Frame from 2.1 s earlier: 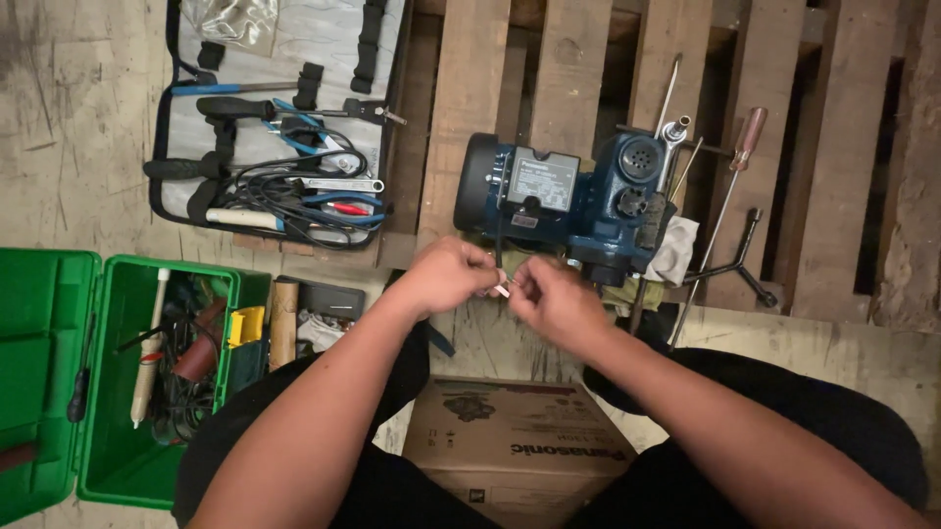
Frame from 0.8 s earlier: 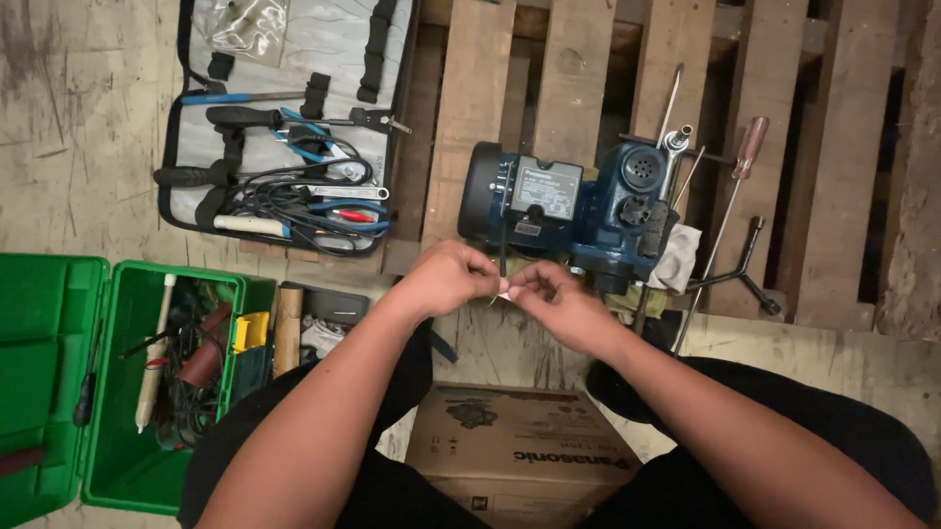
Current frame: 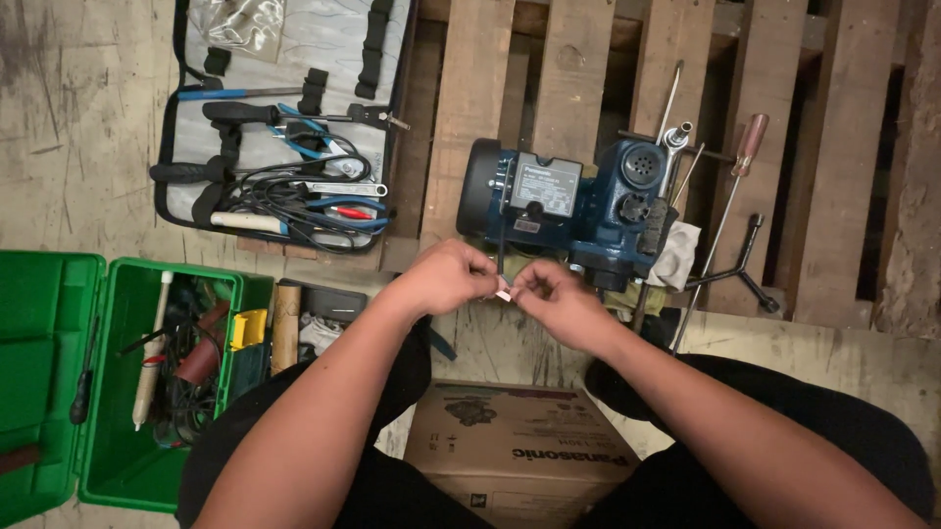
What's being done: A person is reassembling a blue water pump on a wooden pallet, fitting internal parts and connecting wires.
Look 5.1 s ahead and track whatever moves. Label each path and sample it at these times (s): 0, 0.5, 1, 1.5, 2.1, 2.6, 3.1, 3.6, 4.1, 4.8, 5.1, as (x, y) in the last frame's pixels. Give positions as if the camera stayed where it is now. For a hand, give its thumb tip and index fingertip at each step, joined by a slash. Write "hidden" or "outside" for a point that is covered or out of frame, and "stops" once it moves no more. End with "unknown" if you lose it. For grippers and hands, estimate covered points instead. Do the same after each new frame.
left hand: (498, 291)/(498, 287) (493, 289)/(500, 287) (478, 307)/(484, 302) (491, 309)/(496, 312) (488, 262)/(493, 253) (508, 287)/(502, 278) (503, 277)/(504, 290) (509, 279)/(500, 296) stops
right hand: (515, 296)/(513, 292) (515, 303)/(519, 294) (521, 279)/(501, 270) (496, 269)/(497, 271) (503, 278)/(499, 279) (520, 291)/(519, 282) (520, 297)/(523, 289) (532, 304)/(535, 285) (522, 303)/(523, 292) (526, 277)/(518, 289) (514, 286)/(514, 281)

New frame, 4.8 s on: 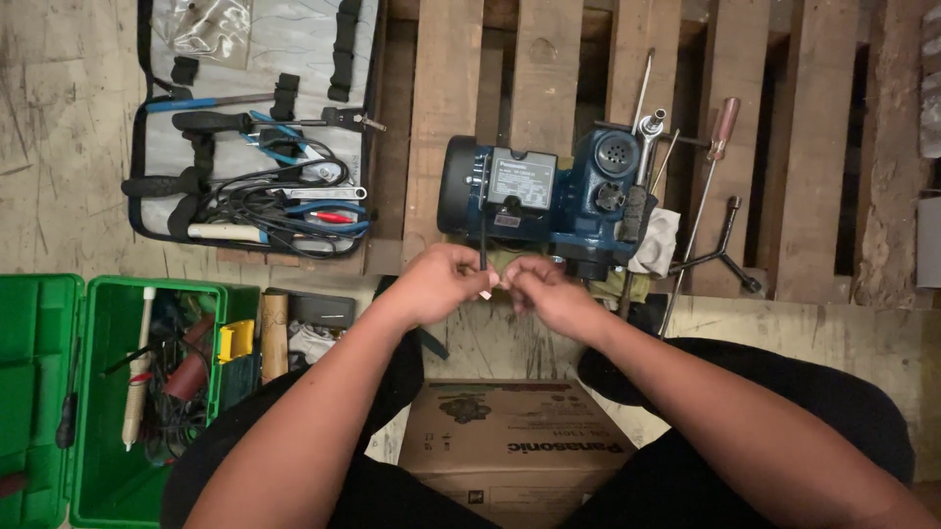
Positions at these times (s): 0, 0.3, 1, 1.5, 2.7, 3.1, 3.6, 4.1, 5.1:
left hand: (492, 278)/(488, 291) (495, 276)/(486, 286) (494, 281)/(487, 283) (495, 284)/(485, 280) (496, 272)/(485, 280) (516, 283)/(503, 296) (509, 277)/(504, 272) (511, 274)/(512, 275) (505, 280)/(503, 272)
right hand: (511, 272)/(503, 285) (499, 282)/(499, 277) (500, 285)/(501, 281) (506, 274)/(506, 272) (513, 262)/(507, 269) (529, 277)/(523, 284) (519, 285)/(514, 288) (526, 293)/(524, 290) (526, 296)/(518, 296)

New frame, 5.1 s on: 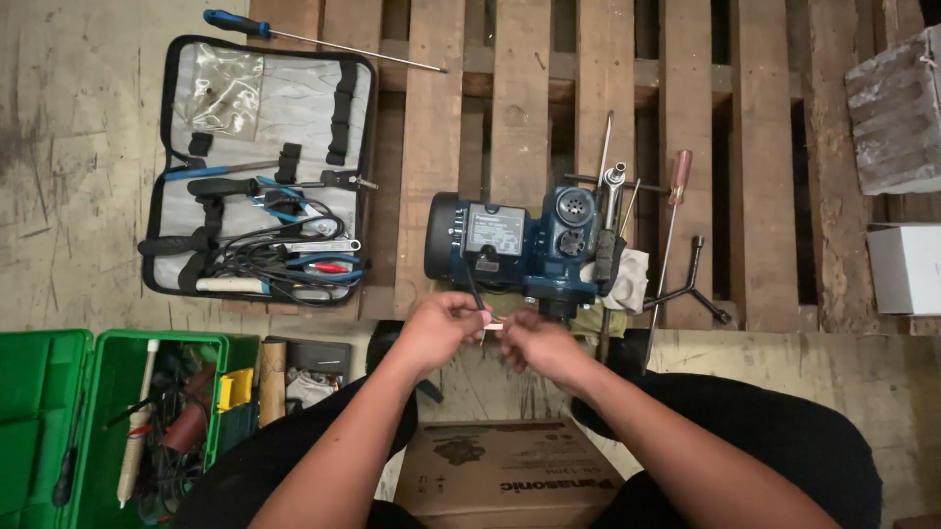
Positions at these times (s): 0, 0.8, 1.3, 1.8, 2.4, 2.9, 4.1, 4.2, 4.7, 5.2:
black pump cord with wire ends: (479, 303) (480, 303) (476, 305) (477, 306) (475, 305) (475, 305) (450, 329) stops
left hand: (487, 320)/(486, 313) (488, 318)/(488, 313) (486, 324)/(490, 315) (490, 320)/(490, 312) (485, 317)/(490, 310) (487, 322)/(490, 307) (512, 273)/(498, 206) stops
right hand: (508, 335)/(501, 335) (507, 342)/(505, 337) (513, 325)/(508, 331) (512, 346)/(508, 341) (506, 321)/(503, 329) (501, 316)/(501, 324) (562, 267)/(563, 236) (560, 264)/(563, 235) (559, 263)/(564, 234) (556, 261)/(570, 230)

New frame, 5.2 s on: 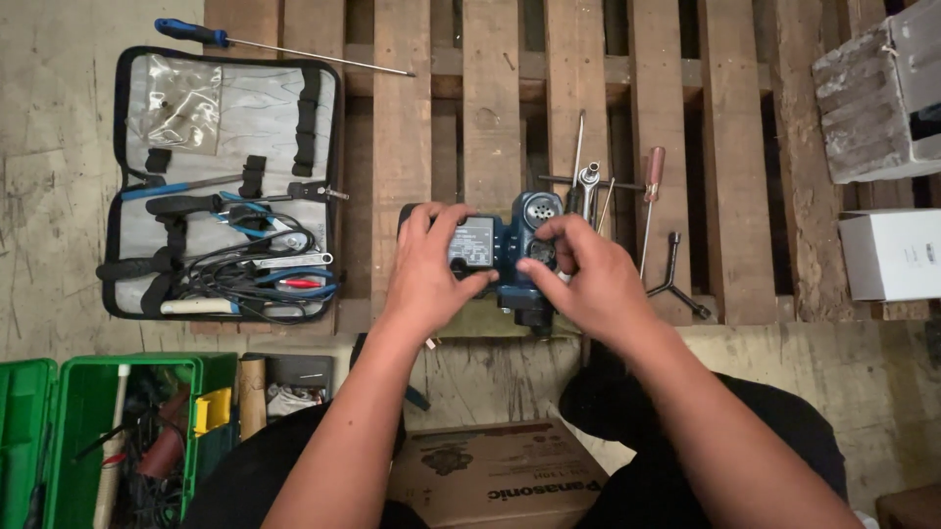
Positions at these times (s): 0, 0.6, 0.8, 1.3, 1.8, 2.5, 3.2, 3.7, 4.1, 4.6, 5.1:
blue water pump: (496, 256) (497, 255) (497, 253) (498, 254) (498, 249) (497, 217) (472, 204) (480, 200) (498, 208) (520, 224) (517, 233)
left hand: (493, 283)/(473, 215) (493, 283)/(471, 216) (493, 281)/(472, 215) (490, 284)/(470, 218) (490, 282)/(473, 212) (495, 212)/(461, 152) (450, 203)/(412, 145) (454, 197)/(403, 126) (493, 246)/(446, 190) (502, 294)/(463, 226) (505, 337)/(457, 250)
right hand: (531, 269)/(544, 237) (520, 263)/(556, 243) (517, 257)/(560, 267) (531, 266)/(565, 254) (528, 350)/(559, 289) (528, 242)/(561, 197) (492, 218)/(515, 188) (527, 188)/(538, 159) (561, 184)/(556, 168) (584, 175)/(577, 172) (585, 177)/(569, 178)

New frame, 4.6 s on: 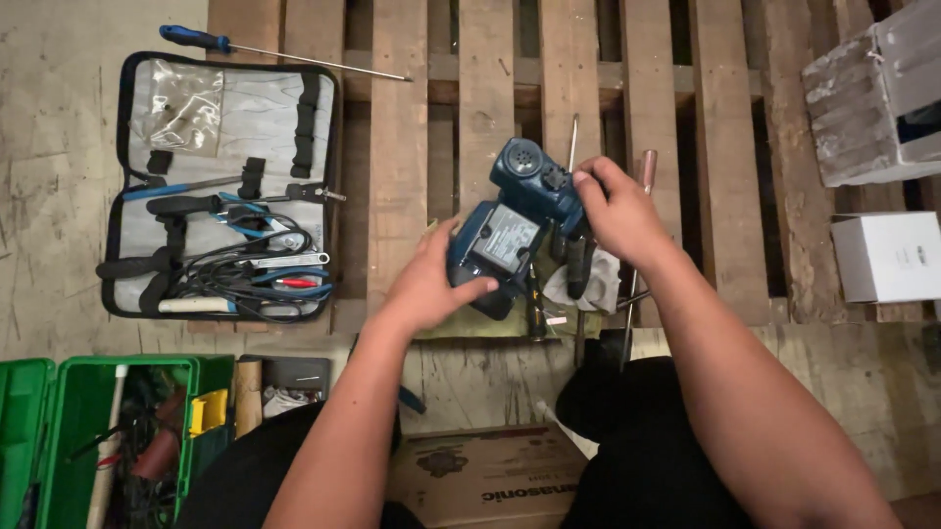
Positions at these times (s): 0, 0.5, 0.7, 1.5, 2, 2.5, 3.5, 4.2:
blue water pump: (515, 223) (512, 232) (510, 238) (500, 239) (510, 253) (508, 261) (527, 277) (618, 313)
olive green cloth: (473, 320) (473, 320) (473, 320) (445, 294) (438, 289) (428, 280) (442, 277) (474, 272)
left hand: (496, 290)/(458, 224) (499, 332)/(452, 247) (493, 334)/(445, 264) (429, 291)/(441, 243) (427, 260)/(429, 255) (411, 247)/(406, 228) (413, 314)/(417, 308) (416, 280)/(432, 273)
right hand: (576, 172)/(570, 171) (577, 175)/(562, 177) (559, 169)/(547, 169) (473, 215)/(500, 149) (512, 237)/(518, 176) (535, 249)/(522, 187) (558, 272)/(540, 214) (656, 317)/(672, 242)

